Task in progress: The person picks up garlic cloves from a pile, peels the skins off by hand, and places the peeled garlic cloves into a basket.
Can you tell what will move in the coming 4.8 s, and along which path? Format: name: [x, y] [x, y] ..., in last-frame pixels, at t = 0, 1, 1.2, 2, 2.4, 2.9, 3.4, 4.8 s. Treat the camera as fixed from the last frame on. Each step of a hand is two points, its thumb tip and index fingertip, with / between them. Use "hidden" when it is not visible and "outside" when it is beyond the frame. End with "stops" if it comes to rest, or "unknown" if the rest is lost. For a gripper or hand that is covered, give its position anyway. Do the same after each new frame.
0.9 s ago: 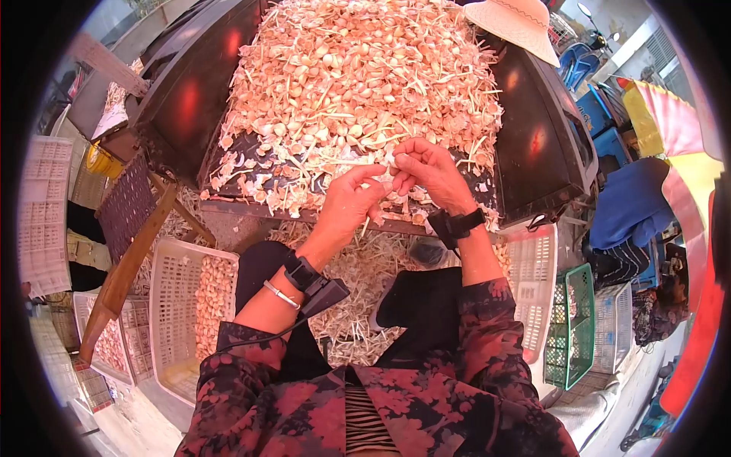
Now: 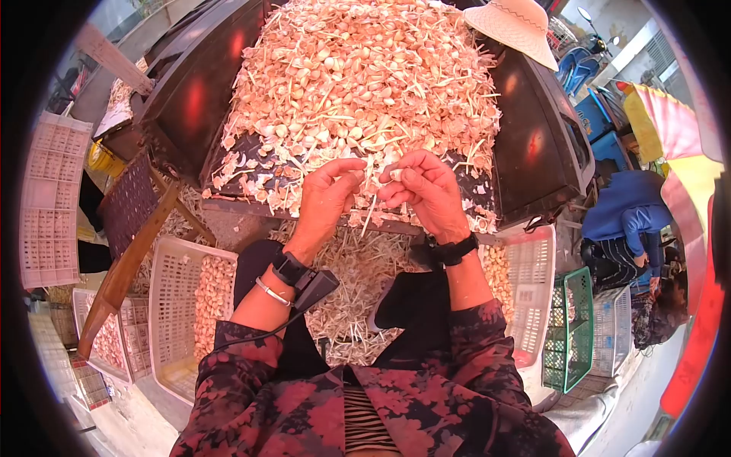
garlic clove with papery skin: [396, 175] [397, 299] [395, 371] hidden hidden hidden hidden hidden
left hand: [358, 174]/[363, 168] [325, 154]/[360, 162] [323, 154]/[364, 166] [195, 315]/[193, 306] [294, 210]/[310, 203] [376, 183]/[384, 183] stops
right hand: [408, 168]/[399, 165] outside [409, 388]/[410, 365] [450, 145]/[443, 140] [429, 144]/[434, 144] [446, 150]/[445, 154] [499, 250]/[502, 240] [512, 251]/[508, 255]

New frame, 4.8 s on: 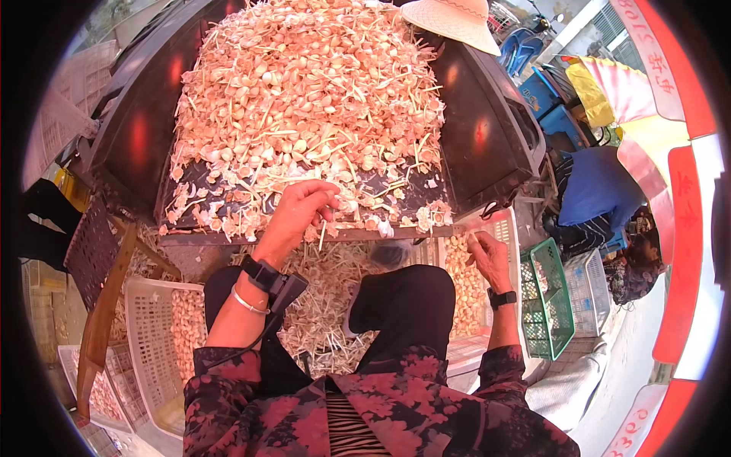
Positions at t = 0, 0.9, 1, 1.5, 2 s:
pale garlic clove: hidden [345, 233] [328, 220] [323, 210] [327, 209]
left hand: [328, 193]/[338, 192] [341, 196]/[368, 216] [326, 195]/[344, 211] [330, 191]/[339, 195] [337, 194]/[344, 191]
right hand: [471, 239]/[468, 244] [380, 220]/[380, 212] [394, 171]/[392, 168] [383, 164]/[383, 158] [382, 164]/[374, 157]

